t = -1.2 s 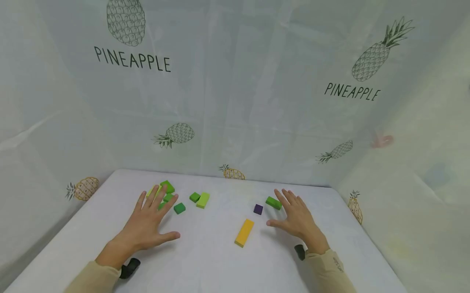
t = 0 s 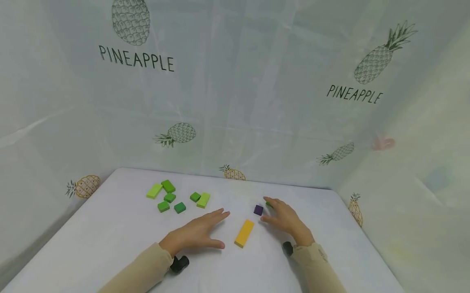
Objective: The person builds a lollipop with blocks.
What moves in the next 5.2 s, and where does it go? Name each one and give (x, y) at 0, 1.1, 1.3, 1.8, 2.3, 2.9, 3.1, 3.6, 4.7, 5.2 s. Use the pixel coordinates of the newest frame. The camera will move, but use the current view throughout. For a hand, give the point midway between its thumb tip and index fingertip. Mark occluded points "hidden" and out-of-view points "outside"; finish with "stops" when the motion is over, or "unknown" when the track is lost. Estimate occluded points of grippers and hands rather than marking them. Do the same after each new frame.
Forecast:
long yellow block: (245, 233) (246, 233) (246, 233) (246, 234) (236, 238) (228, 247) (227, 249) (225, 252) stops
small purple block: (258, 210) (258, 210) (258, 210) (257, 210) (251, 213) (239, 218) (235, 220) (227, 226) (225, 229) (226, 229)
left hand: (228, 233) (249, 241) (249, 242) (248, 244) (239, 249) (230, 258) (230, 261) stops
right hand: (264, 211) (260, 213) (261, 213) (260, 213) (253, 215) (240, 220) (237, 223) (228, 228) (226, 233) (226, 233)

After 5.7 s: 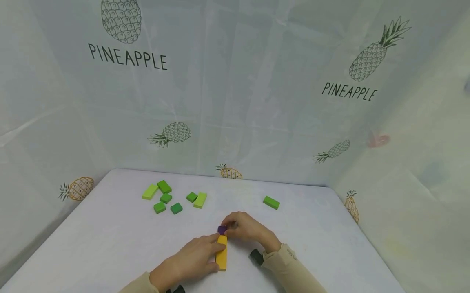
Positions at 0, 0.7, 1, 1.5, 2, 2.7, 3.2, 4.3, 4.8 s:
left hand: (223, 265) (224, 265) (224, 266) (224, 265) (223, 265) (223, 263) (218, 254) (202, 205) (205, 208)
right hand: (222, 234) (222, 235) (224, 237) (224, 252) stops

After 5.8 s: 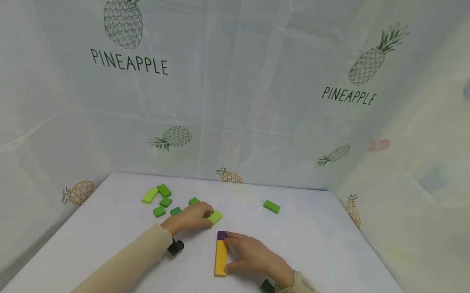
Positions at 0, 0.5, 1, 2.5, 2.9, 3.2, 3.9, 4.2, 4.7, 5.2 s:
lime green rectangular block: (214, 218) (220, 221) (223, 225) stops
dark green square block: (175, 212) (175, 212) (175, 212) (175, 212) (176, 212) (176, 212) (177, 212) (180, 213) (191, 214) (192, 215)
left hand: (213, 223) (218, 225) (219, 228) (220, 230) (210, 215) (192, 211) (178, 216) (182, 217) (193, 219) (191, 217)

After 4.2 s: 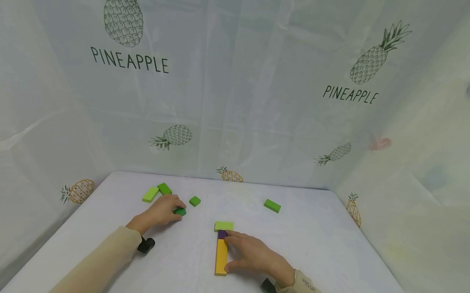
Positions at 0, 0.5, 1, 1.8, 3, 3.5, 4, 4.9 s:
dark green square block: (181, 212) (191, 213) (193, 214) (219, 211) (230, 218) stops
left hand: (182, 216) (194, 218) (192, 216) (221, 214) (230, 220) (230, 221) (230, 221) (198, 199)

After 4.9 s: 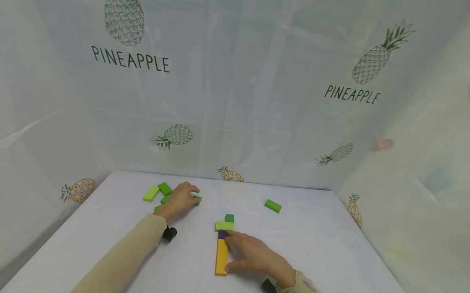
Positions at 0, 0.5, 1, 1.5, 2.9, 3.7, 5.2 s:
green square block: (197, 200) (197, 200) (197, 200) (207, 206) (220, 213) (221, 217) (221, 217)
left hand: (199, 199) (198, 200) (198, 201) (208, 206) (220, 215) stops

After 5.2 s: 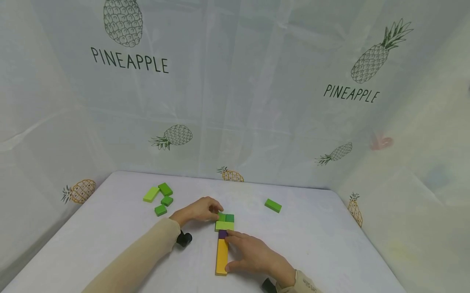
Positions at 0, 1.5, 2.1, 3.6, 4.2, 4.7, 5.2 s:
green rectangular block: (165, 189) (165, 189) (176, 191) (211, 214) stops
left hand: (221, 218) (166, 189) (177, 192) (214, 218) stops

